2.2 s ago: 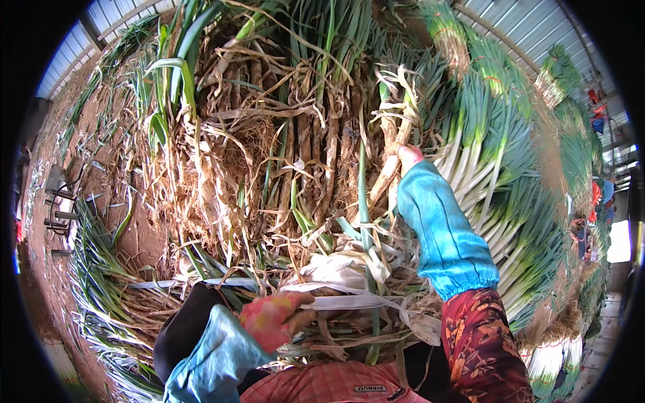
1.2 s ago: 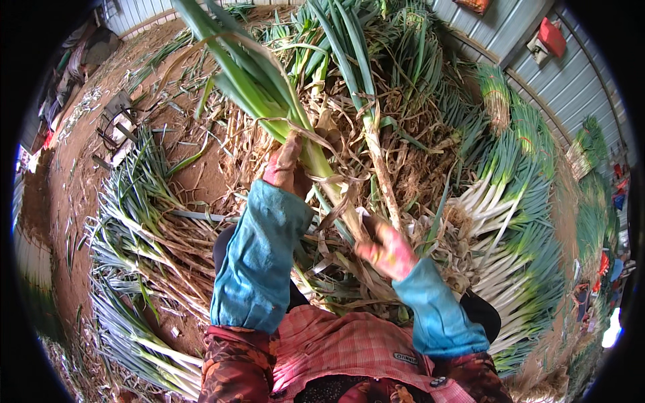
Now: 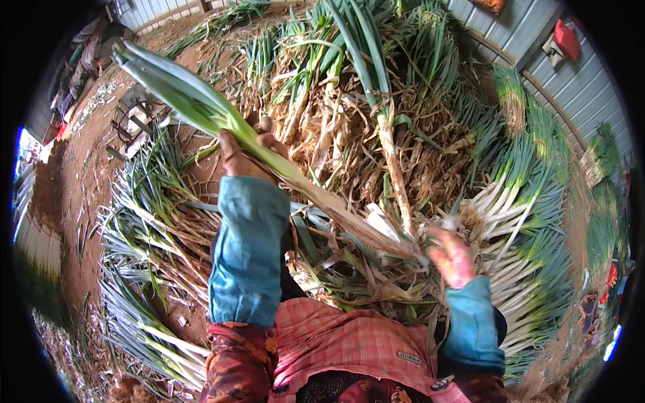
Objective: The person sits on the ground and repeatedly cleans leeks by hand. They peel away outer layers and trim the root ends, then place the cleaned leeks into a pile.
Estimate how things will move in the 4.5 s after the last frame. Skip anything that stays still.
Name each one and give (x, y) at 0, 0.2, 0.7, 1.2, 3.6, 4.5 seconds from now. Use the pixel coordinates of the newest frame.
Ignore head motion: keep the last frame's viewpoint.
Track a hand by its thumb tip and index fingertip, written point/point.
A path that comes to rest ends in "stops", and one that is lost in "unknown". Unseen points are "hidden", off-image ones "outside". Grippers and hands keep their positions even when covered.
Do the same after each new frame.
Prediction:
leek with long white stalk: (277, 164) (291, 161) (346, 97) (340, 146) (292, 195) (430, 161)
left hand: (223, 133)/(252, 118) (241, 124)/(275, 108) (391, 228)/(391, 219) (301, 123)/(320, 127) (224, 156)/(236, 154) (407, 135)/(413, 147)
right hand: (431, 254)/(435, 236) (368, 270)/(369, 249) (420, 241)/(418, 227) (417, 245)/(407, 244) (471, 272)/(477, 260) (498, 231)/(489, 230)

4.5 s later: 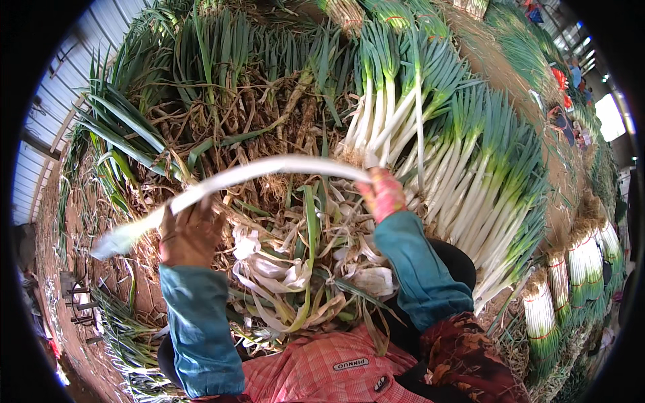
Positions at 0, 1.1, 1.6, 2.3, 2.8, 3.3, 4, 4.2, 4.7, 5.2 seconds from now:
leek with muddy brown skin: hidden (313, 116) (304, 119) (246, 203) (136, 251) (146, 268) (143, 291) (134, 291) (125, 256) (123, 309)
thin leek with bent leaves: hidden hidden (275, 134) (290, 182) stops
left hand: (165, 214)/(190, 204) (242, 286)/(245, 268) (239, 287)/(241, 276) (240, 208)/(257, 208) (104, 231)/(117, 211) (135, 267)/(149, 245) (102, 297)/(114, 275) (103, 296)/(110, 275) (164, 284)/(170, 271) (98, 298)/(105, 275)
right hand: (376, 169)/(367, 174) (310, 150)/(312, 146) (306, 149)/(303, 148) (262, 343)/(256, 299) (295, 345)/(278, 308) (154, 277)/(149, 255) (334, 294)/(328, 281) (290, 322)/(278, 305) (271, 344)/(269, 303) (247, 331)/(235, 320)

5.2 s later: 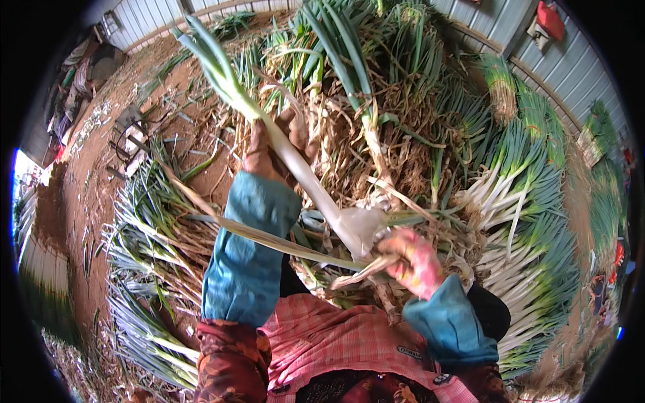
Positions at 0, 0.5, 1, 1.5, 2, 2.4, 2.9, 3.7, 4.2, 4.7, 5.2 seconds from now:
thick leek with broad green leaves: (372, 139) (372, 139) (372, 139) (372, 139) (372, 139) (372, 139) (372, 139) (372, 139) (372, 139) (364, 134) (334, 150)
leek with muddy brown skin: (287, 153) (277, 179) (270, 193) (256, 195) (265, 201) (310, 171) (370, 210) (528, 313) hidden hidden hidden
left hand: (258, 124)/(292, 116) (217, 143)/(235, 136) (209, 149)/(223, 147) (172, 179)/(183, 179) (185, 176)/(197, 172) (231, 160)/(248, 152) (294, 184)/(309, 177) (423, 217)/(415, 221) (370, 187)/(372, 189) (350, 146)/(352, 147) (328, 142)/(331, 127)
right hand: (389, 252)/(389, 238) (441, 265)/(426, 276) (386, 257)/(365, 263) (476, 322)/(469, 301) (454, 280)/(442, 284) (447, 240)/(457, 205) (502, 272)/(512, 255) (491, 331)/(486, 336) (432, 192)/(431, 187) (371, 179)/(379, 167) (348, 160)/(352, 158)

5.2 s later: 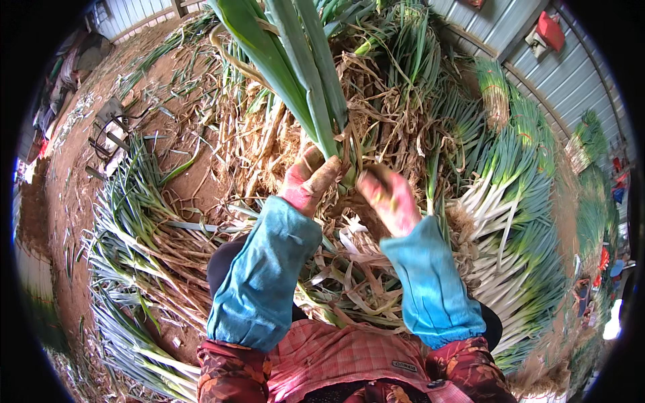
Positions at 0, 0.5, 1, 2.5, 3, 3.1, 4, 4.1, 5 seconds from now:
thick leek with broad green leaves: (341, 166) (338, 176) (264, 173) (316, 143) (279, 141) (260, 170) (284, 196) (272, 203) (277, 218)
left hand: (339, 160)/(340, 140) (302, 149)/(332, 136) (200, 148)/(224, 129) (312, 175)/(319, 150) (227, 131)/(286, 107) (192, 142)/(246, 120) (233, 144)/(251, 141) (220, 142)/(238, 141) (214, 160)/(225, 164)
right hand: (359, 180)/(360, 175) (380, 167)/(376, 158) (467, 222)/(462, 222) (398, 266)/(389, 249) (382, 255)/(393, 237) (379, 260)/(382, 247) (389, 275)/(373, 269) (401, 301)/(383, 291) (455, 370)/(447, 359)

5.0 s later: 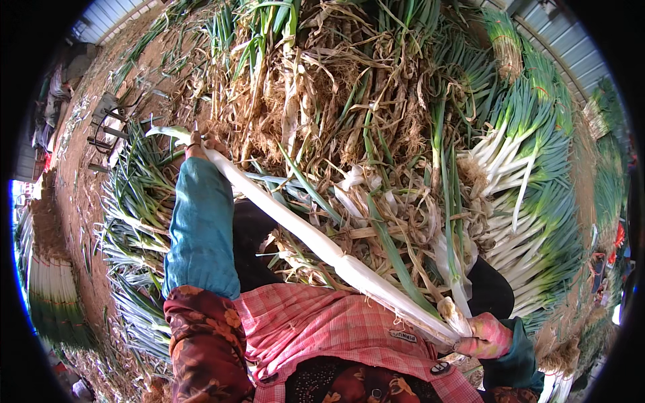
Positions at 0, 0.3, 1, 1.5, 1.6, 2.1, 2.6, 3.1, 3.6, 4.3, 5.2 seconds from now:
thick leek with broad green leaves: (242, 181) (240, 183) (247, 175) (298, 202) (296, 200) (283, 213) (285, 216) (300, 209) (296, 195) (502, 124) hidden
left hand: (195, 133)/(206, 135) (201, 133)/(211, 134) (163, 146)/(183, 143) (273, 175)/(286, 178) (270, 173)/(286, 178) (241, 178)/(266, 162) (249, 178)/(274, 162) (262, 174)/(282, 163) (284, 176)/(309, 167) (484, 132)/(483, 123) (384, 174)/(383, 179)
right hand: (452, 350)/(443, 336) (456, 356)/(448, 342) (382, 266)/(381, 221) (399, 285)/(417, 227) (384, 282)/(389, 239) (380, 261)/(373, 260) (381, 289)/(377, 295) (384, 270)/(391, 238) (480, 278)/(469, 261) (518, 248)/(521, 246) (419, 168)/(437, 166)

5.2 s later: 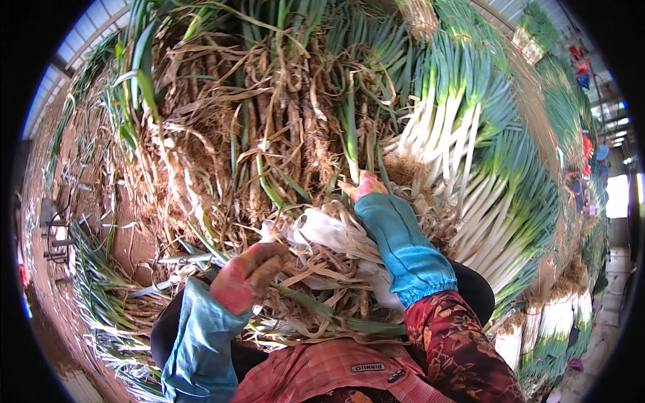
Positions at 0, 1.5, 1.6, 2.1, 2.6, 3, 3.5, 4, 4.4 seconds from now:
thin leek with bent leaves: (353, 164) (136, 272) (126, 277) (132, 285) (109, 272) (117, 307) (117, 307) (117, 313) (124, 342)
left hand: (276, 259)/(284, 253) (89, 275)/(103, 239) (71, 289)/(76, 259) (86, 266)/(98, 250) (79, 270)/(81, 237) (97, 295)/(112, 269) (86, 299)/(92, 273) (76, 258)/(80, 259) (94, 251)/(99, 241)
right hand: (344, 186)/(365, 172) (351, 258)/(364, 259) (410, 233)/(418, 230) (229, 293)/(234, 276) (243, 290)/(241, 272) (193, 308)/(197, 295) (260, 325)/(257, 309) (349, 345)/(334, 332) (471, 382)/(461, 370)

